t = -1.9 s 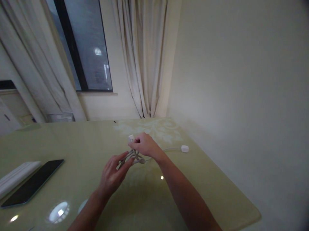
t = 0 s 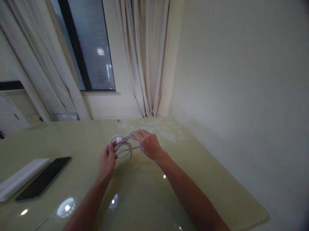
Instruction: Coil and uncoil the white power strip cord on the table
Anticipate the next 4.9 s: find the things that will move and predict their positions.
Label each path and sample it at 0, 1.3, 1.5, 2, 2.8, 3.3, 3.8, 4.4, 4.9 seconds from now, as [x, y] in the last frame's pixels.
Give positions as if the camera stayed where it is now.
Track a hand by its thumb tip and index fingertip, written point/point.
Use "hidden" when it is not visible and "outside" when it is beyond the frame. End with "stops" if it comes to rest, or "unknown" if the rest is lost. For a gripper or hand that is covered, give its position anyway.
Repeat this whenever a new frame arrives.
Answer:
white power strip with cord: [123, 147] [150, 150] [150, 147] [151, 145] [132, 129] [138, 144] [138, 138] [134, 134] [139, 140]
left hand: [114, 143]/[116, 143] [157, 179]/[155, 168] [143, 150]/[144, 149] [127, 135]/[127, 134] [123, 118]/[126, 121] [140, 123]/[141, 129] [118, 116]/[119, 119] [119, 116]/[123, 118] [137, 121]/[140, 121]
right hand: [138, 138]/[130, 135] [170, 115]/[171, 113] [171, 113]/[173, 113] [172, 113]/[172, 109] [166, 112]/[166, 114] [142, 127]/[148, 132] [143, 130]/[145, 130] [152, 119]/[158, 116] [140, 131]/[144, 121]

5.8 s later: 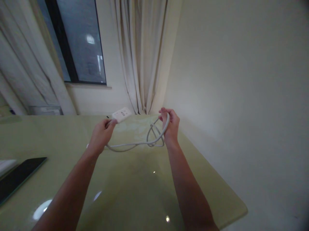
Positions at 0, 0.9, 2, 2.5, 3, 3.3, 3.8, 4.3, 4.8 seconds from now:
white power strip with cord: [141, 141] [148, 153] [140, 140] [135, 139] [132, 141] [132, 140] [133, 140] [140, 139] [146, 149]
left hand: [118, 121]/[117, 125] [138, 157]/[136, 158] [143, 137]/[138, 137] [132, 133]/[127, 129] [137, 129]/[129, 132] [135, 131]/[125, 132] [135, 126]/[129, 131] [126, 121]/[119, 125] [115, 150]/[116, 147]
right hand: [163, 108]/[160, 113] [161, 118]/[164, 114] [138, 128]/[139, 129] [161, 108]/[166, 122] [135, 126]/[140, 133] [149, 113]/[151, 125] [144, 119]/[144, 123] [171, 104]/[169, 116] [187, 114]/[180, 119]

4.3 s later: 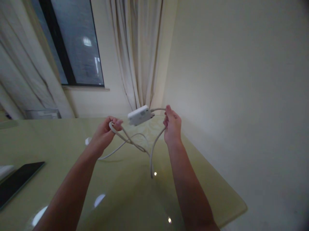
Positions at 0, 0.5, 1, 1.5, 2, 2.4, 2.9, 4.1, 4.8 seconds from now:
white power strip with cord: [138, 140] [144, 150] [134, 150] [136, 151] [139, 153] [127, 148] [138, 135] [157, 131] [131, 145]
left hand: [124, 123]/[116, 126] [113, 152]/[114, 149] [126, 128]/[124, 137] [129, 130]/[129, 139] [132, 128]/[131, 137] [118, 116]/[122, 120] [134, 125]/[146, 130] [154, 150]/[149, 153] [118, 114]/[122, 122]
right hand: [168, 104]/[166, 116] [184, 114]/[177, 119] [148, 120]/[149, 125] [137, 126]/[138, 129] [132, 136]/[134, 140] [135, 120]/[122, 134] [151, 109]/[140, 117] [182, 104]/[162, 113] [122, 139]/[120, 141]

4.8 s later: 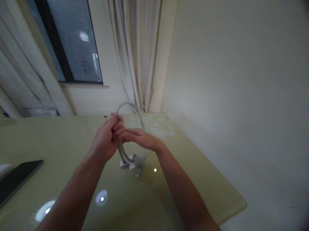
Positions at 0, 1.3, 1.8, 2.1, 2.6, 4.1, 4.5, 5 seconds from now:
white power strip with cord: [131, 142] [114, 139] [113, 134] [128, 131] [133, 161] [135, 162] stops
left hand: [117, 111]/[121, 119] [127, 120]/[132, 122] [124, 115]/[124, 125] [153, 137]/[149, 144] [126, 182]/[119, 185] [137, 160]/[131, 171] [145, 168]/[139, 172] [146, 168]/[144, 172]
right hand: [122, 137]/[119, 139] [122, 122]/[113, 137] [135, 113]/[130, 122] [139, 110]/[137, 121] [168, 106]/[166, 114] [182, 134]/[176, 139] [179, 134]/[175, 142] [174, 134]/[172, 141]

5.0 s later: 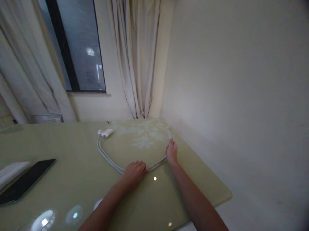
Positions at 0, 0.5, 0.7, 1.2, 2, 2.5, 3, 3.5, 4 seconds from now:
white power strip with cord: [136, 165] [135, 169] [134, 173] [135, 174] [138, 158] [131, 158] [136, 153] [141, 162] [129, 152]
right hand: [171, 137]/[169, 144] [168, 138]/[166, 144] [165, 140]/[162, 146] [155, 146]/[155, 143] [163, 143]/[161, 147] unknown

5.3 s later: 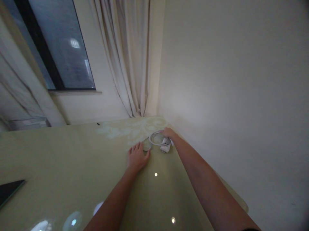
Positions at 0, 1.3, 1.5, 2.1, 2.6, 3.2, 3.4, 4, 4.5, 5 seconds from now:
white power strip with cord: [159, 141] [159, 140] [159, 140] [158, 140] [146, 138] [115, 135] [128, 141] [132, 142] [126, 145] [130, 142]
left hand: [148, 150]/[142, 142] [133, 170]/[131, 176] [132, 170]/[131, 174] [135, 173]/[136, 175] [132, 170]/[133, 172] [131, 140]/[126, 130] [126, 139]/[126, 128] [120, 145]/[125, 145] [104, 129]/[107, 124] [82, 123]/[87, 128]
right hand: [159, 131]/[161, 129] [144, 157]/[148, 163] [144, 157]/[150, 164] [162, 133]/[164, 127] unknown

